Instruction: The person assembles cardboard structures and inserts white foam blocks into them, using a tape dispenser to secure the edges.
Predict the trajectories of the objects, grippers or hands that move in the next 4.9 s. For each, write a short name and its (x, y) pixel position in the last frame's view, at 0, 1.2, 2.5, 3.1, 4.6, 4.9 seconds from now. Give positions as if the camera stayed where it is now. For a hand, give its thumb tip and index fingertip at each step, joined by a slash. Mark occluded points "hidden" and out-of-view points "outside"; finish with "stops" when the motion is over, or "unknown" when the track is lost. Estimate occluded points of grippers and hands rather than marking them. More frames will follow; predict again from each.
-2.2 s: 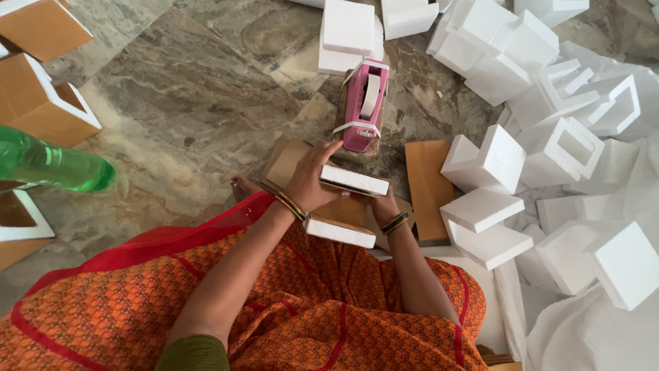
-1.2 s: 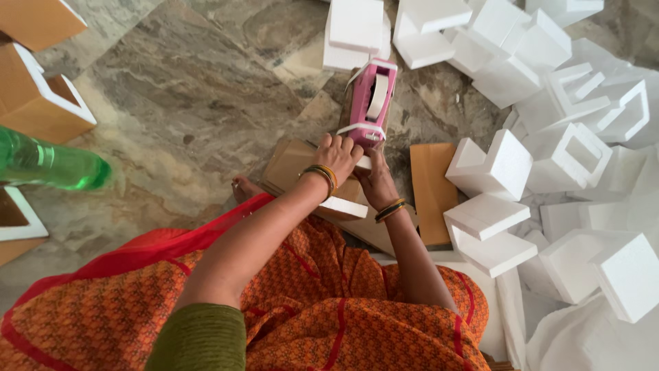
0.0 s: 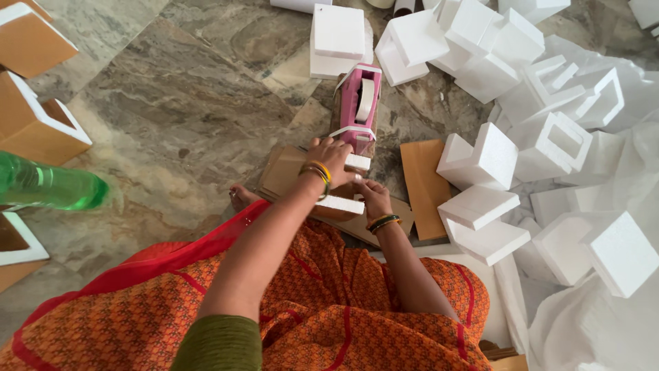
cardboard-covered U-shaped foam block: (343, 188) (344, 205) (358, 205) (356, 204) (357, 206) (356, 210)
left hand: (357, 179)/(346, 154) (343, 181)/(347, 171) (349, 134)/(335, 134) (355, 163)/(355, 162) (350, 155)/(343, 160) (342, 176)/(339, 176)
right hand: (358, 184)/(355, 184) (354, 177)/(354, 168) (364, 189)/(368, 172) (365, 191)/(367, 174) (368, 193)/(367, 172) (369, 197)/(367, 176)

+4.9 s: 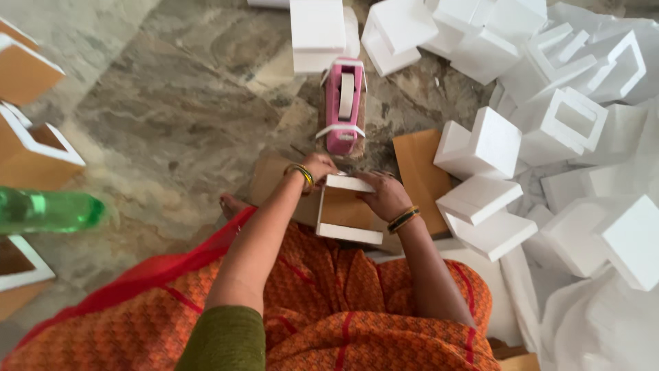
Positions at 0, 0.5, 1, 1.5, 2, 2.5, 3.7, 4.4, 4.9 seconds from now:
cardboard-covered U-shaped foam block: (349, 209) (351, 212) (326, 200) (342, 198) (340, 189) (348, 187) (350, 186) (350, 200) (355, 216)
left hand: (336, 173)/(334, 173) (339, 200)/(335, 181) (305, 196)/(297, 182) (294, 197)/(282, 171) (338, 181)/(338, 157) (335, 177)/(337, 155) (344, 179)/(339, 162) (346, 191)/(340, 173) (347, 200)/(341, 186)
right hand: (358, 198)/(354, 176) (359, 197)/(354, 175) (379, 184)/(379, 166) (360, 188)/(361, 163) (359, 157)/(367, 142) (352, 123)/(351, 123) (343, 185)/(338, 181) (352, 141)/(353, 149) (358, 181)/(363, 163)

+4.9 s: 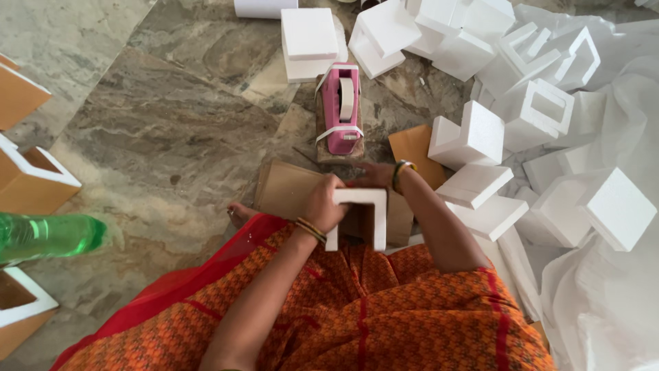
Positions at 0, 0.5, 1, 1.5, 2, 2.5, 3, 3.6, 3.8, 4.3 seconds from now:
cardboard-covered U-shaped foam block: (356, 214) (388, 254) (414, 277) (567, 270) hidden hidden hidden hidden hidden hidden
white U-shaped foam block: (480, 201) (480, 201) (480, 201) (480, 201) (480, 201) (481, 197) (487, 186) (356, 217) stops
left hand: (347, 201)/(340, 188) (375, 267)/(379, 260) (394, 298)/(400, 291) (389, 267)/(392, 224) (291, 190)/(284, 186) (279, 205)/(263, 184) (278, 212)/(262, 194) (280, 213)/(264, 196) (282, 213)/(267, 196) (277, 199)/(262, 190)
right hand: (350, 184)/(351, 167) (401, 227)/(407, 193) (445, 249)/(465, 219) (600, 295)/(580, 276) (629, 287)/(623, 273) (462, 186)/(498, 169) (492, 199)/(524, 199) (379, 222)/(389, 181) stops

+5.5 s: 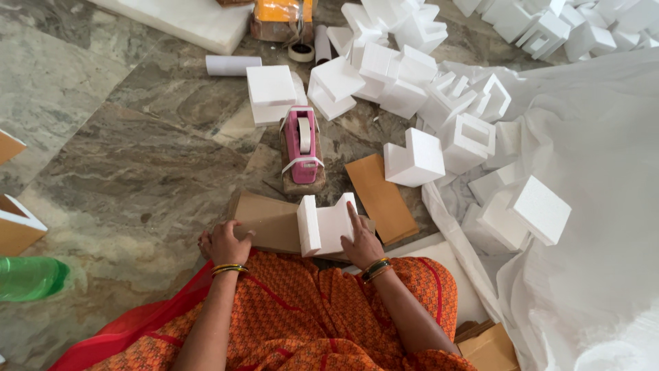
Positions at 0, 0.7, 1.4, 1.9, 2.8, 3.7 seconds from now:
left hand: (252, 233)/(239, 225) (247, 228)/(232, 219) (247, 220)/(233, 218) stops
right hand: (344, 240)/(352, 201) (343, 227)/(344, 195) (346, 224)/(345, 191) (341, 222)/(344, 192) (339, 221)/(343, 191) (339, 215)/(348, 187)

